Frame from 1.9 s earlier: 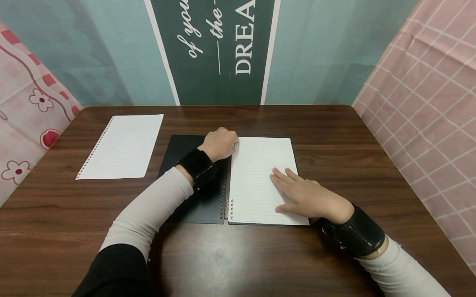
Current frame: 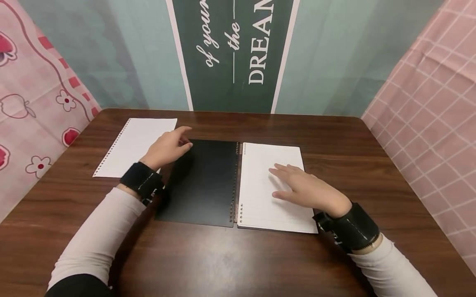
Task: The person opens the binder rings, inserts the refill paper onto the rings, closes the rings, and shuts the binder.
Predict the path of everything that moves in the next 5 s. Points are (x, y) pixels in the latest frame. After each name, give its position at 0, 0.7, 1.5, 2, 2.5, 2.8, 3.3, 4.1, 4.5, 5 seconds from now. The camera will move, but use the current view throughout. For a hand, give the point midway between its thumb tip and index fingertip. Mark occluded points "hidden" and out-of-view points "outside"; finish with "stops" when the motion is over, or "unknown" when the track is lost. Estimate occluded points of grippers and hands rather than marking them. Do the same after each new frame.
left hand: (194, 136) (153, 137) (122, 142) (108, 145) (113, 149) (117, 153) (111, 155) stops
right hand: (278, 182) (249, 166) unknown

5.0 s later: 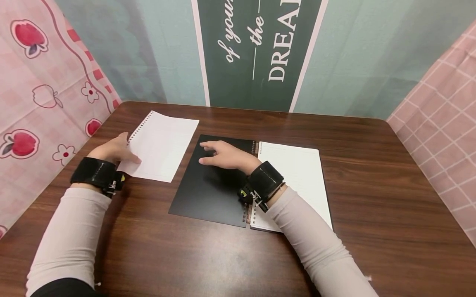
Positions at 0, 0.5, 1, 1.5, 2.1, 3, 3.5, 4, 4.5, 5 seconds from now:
white hole-punched refill paper: (161, 146) (162, 146) (160, 142) (165, 133) (172, 132) (186, 132) (190, 136) (197, 135) (201, 135) (203, 136)
left hand: (132, 148) (131, 152) (123, 147) (128, 142) (137, 140) (153, 139) (157, 139) (165, 141) (168, 143) (171, 143)
right hand: (204, 152) (204, 149) (205, 144) (209, 143) (207, 142) (208, 140) (214, 137) (223, 134) (228, 133) (230, 134)

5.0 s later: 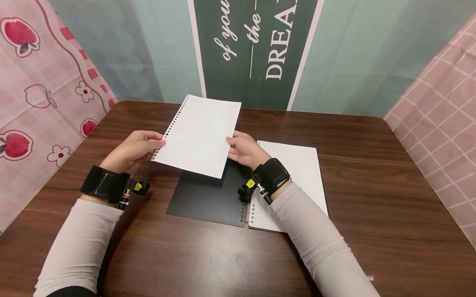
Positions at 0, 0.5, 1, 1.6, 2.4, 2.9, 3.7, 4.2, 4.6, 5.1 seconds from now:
white hole-punched refill paper: (200, 135) (202, 136) (207, 135) (214, 136) (222, 137) (234, 140) (256, 147) (266, 149) (273, 152) (281, 159)
left hand: (167, 143) (169, 143) (174, 144) (181, 150) (190, 152) (202, 157) (223, 166) (232, 171) (236, 176) (243, 183)
right hand: (228, 133) (229, 133) (235, 133) (242, 135) (252, 134) (265, 136) (288, 143) (298, 144) (305, 147) (312, 153)

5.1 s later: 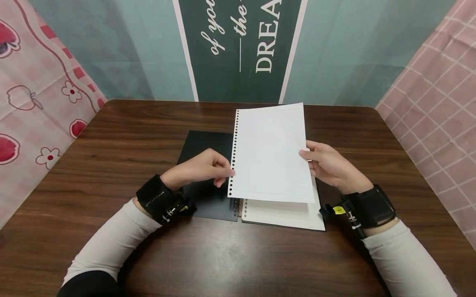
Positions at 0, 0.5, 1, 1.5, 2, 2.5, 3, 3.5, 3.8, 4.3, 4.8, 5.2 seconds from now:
white hole-punched refill paper: (271, 153) (275, 160) (279, 167) (280, 169) (281, 171) (281, 171) (281, 172) (281, 175) (281, 175) (280, 179) stops
left hand: (233, 179) (238, 186) (241, 193) (244, 196) (245, 198) (246, 199) (246, 199) (247, 200) (247, 200) (249, 182) (255, 141) (256, 136)
right hand: (302, 147) (307, 153) (310, 160) (312, 162) (312, 164) (314, 162) (314, 163) (314, 165) (314, 166) (323, 159) (325, 160) (321, 154)

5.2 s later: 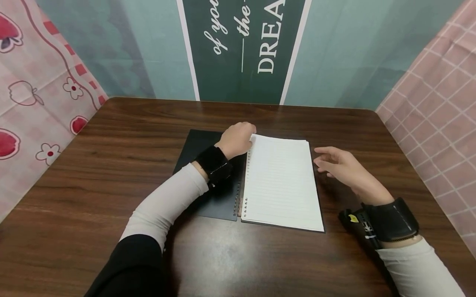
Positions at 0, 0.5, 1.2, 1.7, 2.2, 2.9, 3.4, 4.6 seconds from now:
left hand: (257, 137) (260, 140) (262, 144) (261, 150) (260, 197) (254, 217) (265, 215) (257, 124)
right hand: (322, 156) (303, 158) (297, 165) (297, 169) (296, 170) (297, 169) (293, 163) (257, 135)

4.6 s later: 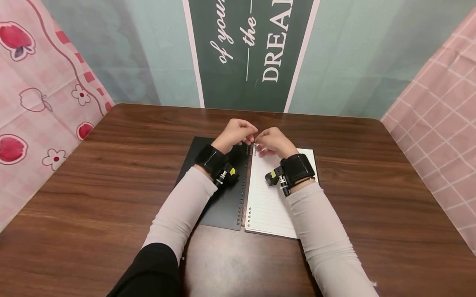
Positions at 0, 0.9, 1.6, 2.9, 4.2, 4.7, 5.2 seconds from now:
left hand: (261, 131) (252, 142) (249, 147) (253, 146) (250, 154) stops
right hand: (262, 142) (261, 146) (260, 148) (258, 147) (260, 156) stops

